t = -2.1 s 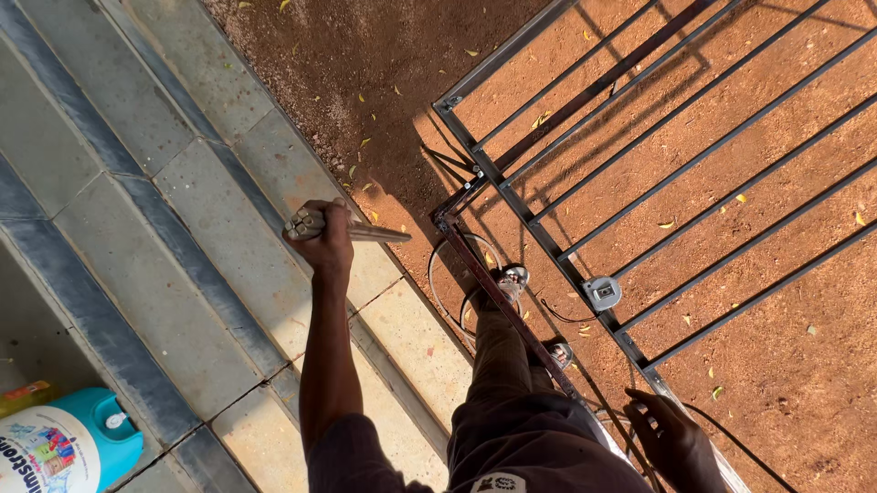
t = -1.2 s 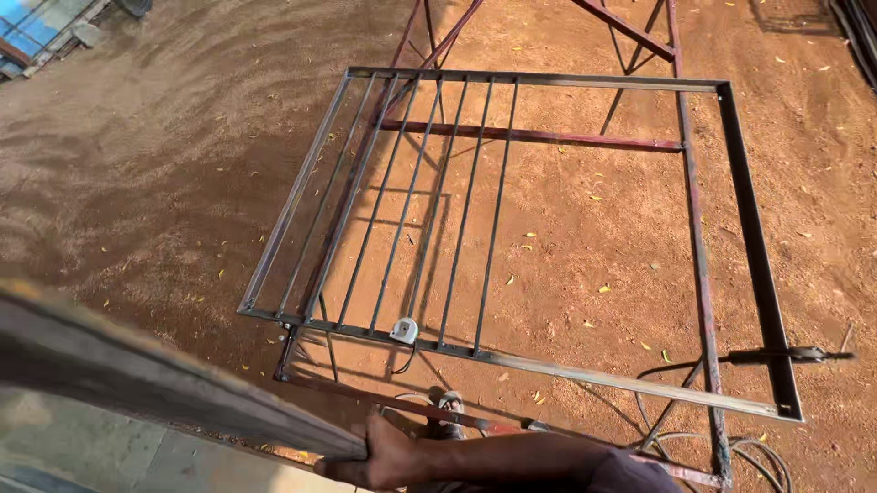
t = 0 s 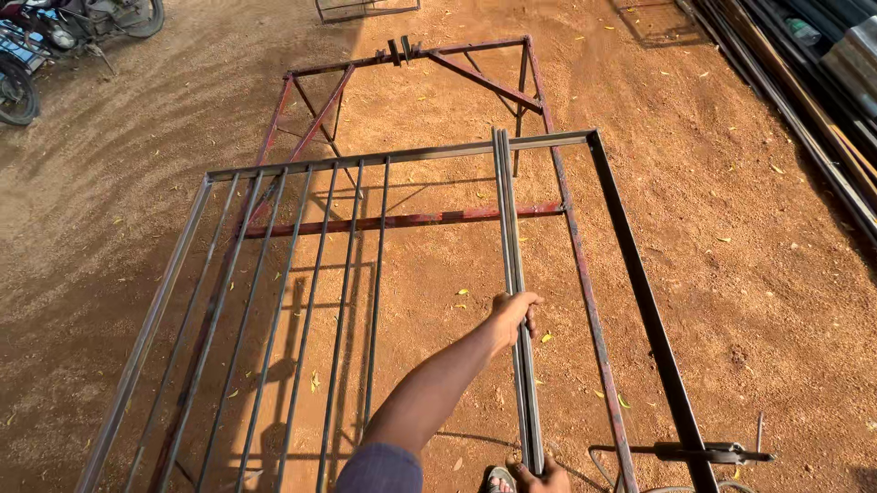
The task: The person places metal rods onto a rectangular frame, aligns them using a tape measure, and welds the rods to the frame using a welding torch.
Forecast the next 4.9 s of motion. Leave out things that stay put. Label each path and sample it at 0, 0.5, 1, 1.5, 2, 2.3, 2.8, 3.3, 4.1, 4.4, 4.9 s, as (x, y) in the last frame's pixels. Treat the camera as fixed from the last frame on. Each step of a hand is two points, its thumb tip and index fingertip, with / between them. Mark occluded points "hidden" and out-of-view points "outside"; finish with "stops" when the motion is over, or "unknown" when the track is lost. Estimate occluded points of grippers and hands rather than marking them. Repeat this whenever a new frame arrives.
bundle of metal rods: (517, 294) (524, 317) (514, 313) (514, 301) hidden hidden hidden hidden hidden hidden hidden
thin metal rod: hidden hidden hidden hidden (499, 288) (474, 277) (472, 259) (478, 262) (464, 280) (472, 282) (464, 282)
thin metal rod: hidden hidden hidden hidden hidden (498, 278) (497, 262) (489, 265) (495, 282) (481, 290) (481, 290)
thin metal rod: hidden hidden hidden hidden (510, 271) (483, 264) (448, 285) stops
left hand: (538, 301)/(535, 307) (549, 332)/(542, 339) (538, 357)/(535, 370) (525, 389)/(526, 394) (518, 396)/(512, 402) (469, 390)/(471, 399) (474, 389)/(477, 401) (489, 388)/(483, 391) (464, 371)/(468, 384) (486, 384)/(484, 391) (479, 387)/(475, 376)
right hand: (513, 461)/(528, 461) (520, 472)/(533, 475) (512, 456)/(528, 460) (535, 430)/(539, 431) (565, 423)/(556, 423) (572, 425)/(576, 413) (538, 417)/(550, 406) (534, 404)/(529, 412) (533, 377)/(538, 392) (480, 435)/(489, 422) (463, 466)/(479, 456)

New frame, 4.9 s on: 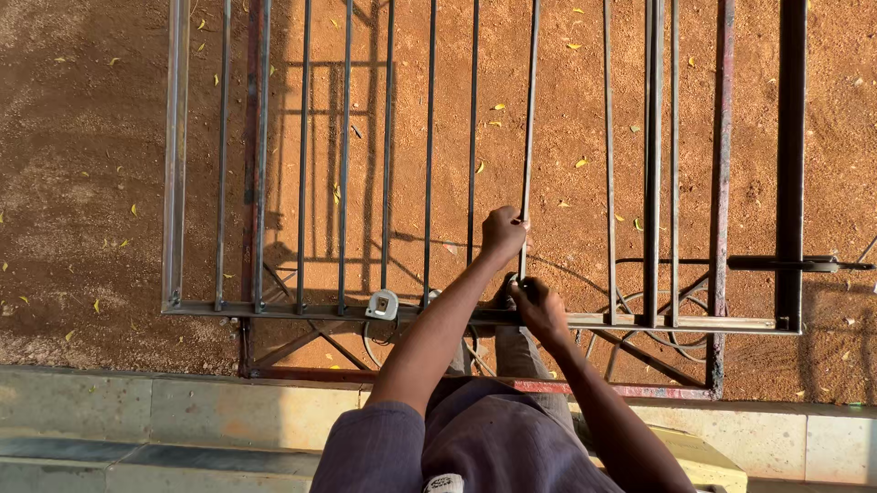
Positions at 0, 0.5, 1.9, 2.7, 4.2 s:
thin metal rod: (608, 103) (608, 103) (608, 103) (617, 92) (563, 89)
left hand: (527, 223)/(521, 211) (539, 226)/(527, 229) (525, 225)/(520, 222) (527, 205)/(517, 189) (547, 238)/(543, 236)
right hand: (511, 292)/(521, 283) (516, 301)/(530, 289) (508, 306)/(510, 305) (598, 270)/(619, 255) (541, 290)/(539, 288)

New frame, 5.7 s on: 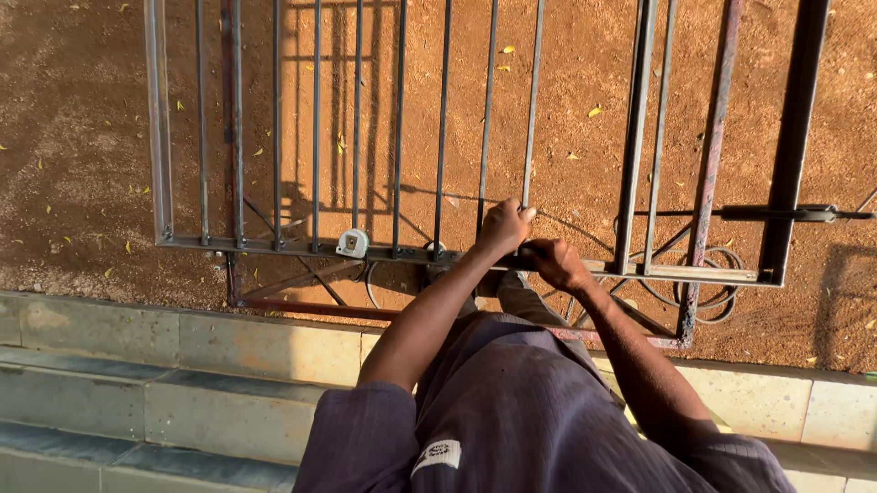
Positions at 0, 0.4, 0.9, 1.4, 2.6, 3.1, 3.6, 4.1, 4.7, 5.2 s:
thin metal rod: (536, 62) (531, 82) (531, 57) (531, 58) (528, 72) stops
thin metal rod: hidden hidden (634, 69) (635, 66) (589, 55) (567, 56) (567, 56) (569, 64) (565, 95) (570, 89)
left hand: (530, 212)/(519, 217) (527, 231)/(512, 230) (522, 241)/(509, 239) (529, 225)/(523, 209) (557, 228)/(555, 219) (549, 220)/(539, 205) (543, 229)/(540, 210) (546, 227)/(546, 216) (545, 224)/(537, 217) (547, 228)/(539, 233)
right hand: (525, 251)/(526, 253) (574, 250)/(571, 245) (607, 252)/(627, 237) (608, 249)/(611, 246) (552, 265)/(565, 249) (540, 264)/(549, 256) (543, 262)/(547, 264) (543, 264)/(547, 260) (546, 259)/(544, 253) (536, 267)/(543, 259)

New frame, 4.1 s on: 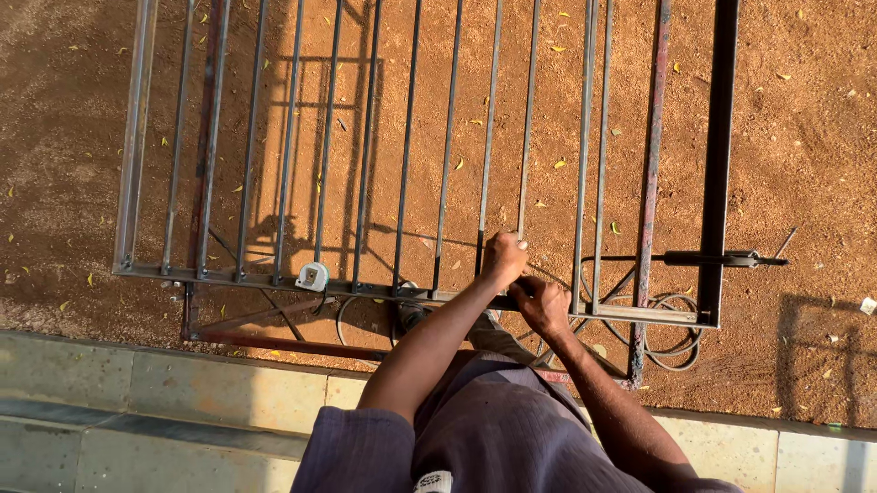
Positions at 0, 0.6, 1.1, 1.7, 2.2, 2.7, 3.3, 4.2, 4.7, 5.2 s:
thin metal rod: (530, 103) (525, 128) (529, 123) (527, 123) (530, 121) (538, 115) (554, 125) stops
thin metal rod: (585, 107) (585, 107) (585, 107) (585, 107) (585, 107) (585, 107) (619, 113) (597, 129) (612, 139) (612, 139)
thin metal rod: hidden hidden hidden hidden hidden hidden (597, 110) (594, 130) (615, 141) (615, 141)
thin metal rod: (604, 110) (604, 110) (604, 110) (604, 110) (604, 110) (626, 131) (628, 113) (631, 135) (634, 136) (641, 146)
left hand: (521, 254)/(521, 244) (517, 250)/(510, 243) (519, 254)/(512, 259) (515, 260)/(510, 264) (515, 267)/(510, 269) (523, 262)/(503, 234) (577, 272)/(555, 260) (560, 286)/(534, 258) (606, 276)/(592, 275) (624, 279)/(602, 276)
right hand: (514, 288)/(519, 285) (516, 282)/(515, 277) (506, 290)/(514, 283) (507, 295)/(515, 289) (509, 296)/(519, 292) (555, 282)/(581, 274) (585, 274)/(600, 272) (602, 294)/(597, 284) (598, 295)/(588, 296) (613, 311)/(611, 318)

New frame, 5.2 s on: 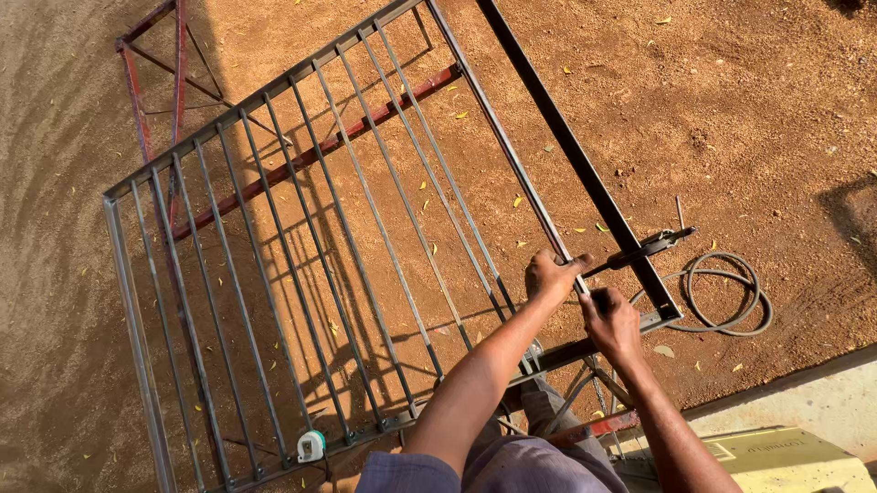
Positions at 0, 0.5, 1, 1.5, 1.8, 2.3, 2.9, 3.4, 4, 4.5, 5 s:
thin metal rod: (454, 182) (454, 182) (454, 182) (454, 182) (454, 182) (458, 187) (464, 194) (469, 188) (472, 193) stops
thin metal rod: (508, 151) (515, 157) (519, 167) stops
left hand: (581, 261)/(562, 268) (578, 272)/(569, 267) (547, 268)/(544, 261) (516, 304)/(508, 302) (515, 311)/(506, 307) (513, 306)/(502, 302) (531, 302)/(524, 311) (532, 301)/(520, 293) (532, 300)/(529, 300) (542, 301)/(537, 316) (542, 301)/(541, 309)
right hand: (586, 297)/(593, 302) (593, 296)/(602, 293) (634, 279)/(622, 269) (612, 312)/(618, 306) (610, 318)/(617, 311) (525, 334)/(538, 321) (538, 332)/(538, 322) (539, 332)/(544, 319) (548, 337)/(549, 322) (554, 339)/(564, 342) (555, 335)/(565, 335)

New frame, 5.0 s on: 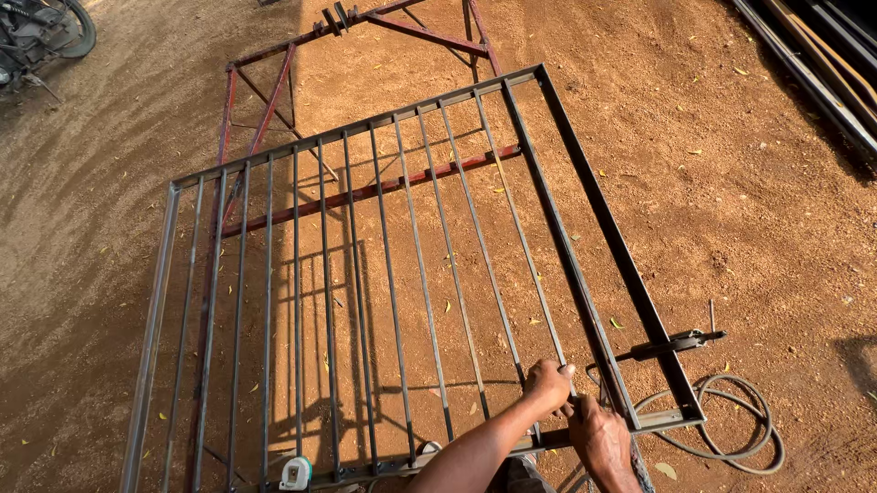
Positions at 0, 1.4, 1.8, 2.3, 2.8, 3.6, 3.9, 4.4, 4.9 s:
silver and teal tape measure: (295, 474) (295, 474) (295, 474) (295, 474) (295, 474) (295, 474) (311, 409) (432, 433) (471, 435)
thin metal rod: (485, 255) (495, 233) (490, 232) (488, 231) (476, 216) (418, 287) stops
left hand: (569, 367)/(565, 376) (546, 351)/(529, 348) (541, 351)/(531, 355) (537, 349)/(528, 352) (541, 351)/(530, 362) (455, 357)/(443, 343) (341, 402)/(301, 398) (455, 453)/(433, 416) (464, 430)/(473, 441)
right hand: (575, 407)/(585, 410) (556, 398)/(556, 381) (549, 397)/(551, 382) (550, 392)/(548, 371) (549, 392)/(547, 364) (544, 377)/(554, 351) (525, 383)/(525, 363) (430, 430)/(443, 411) (475, 441)/(478, 416)

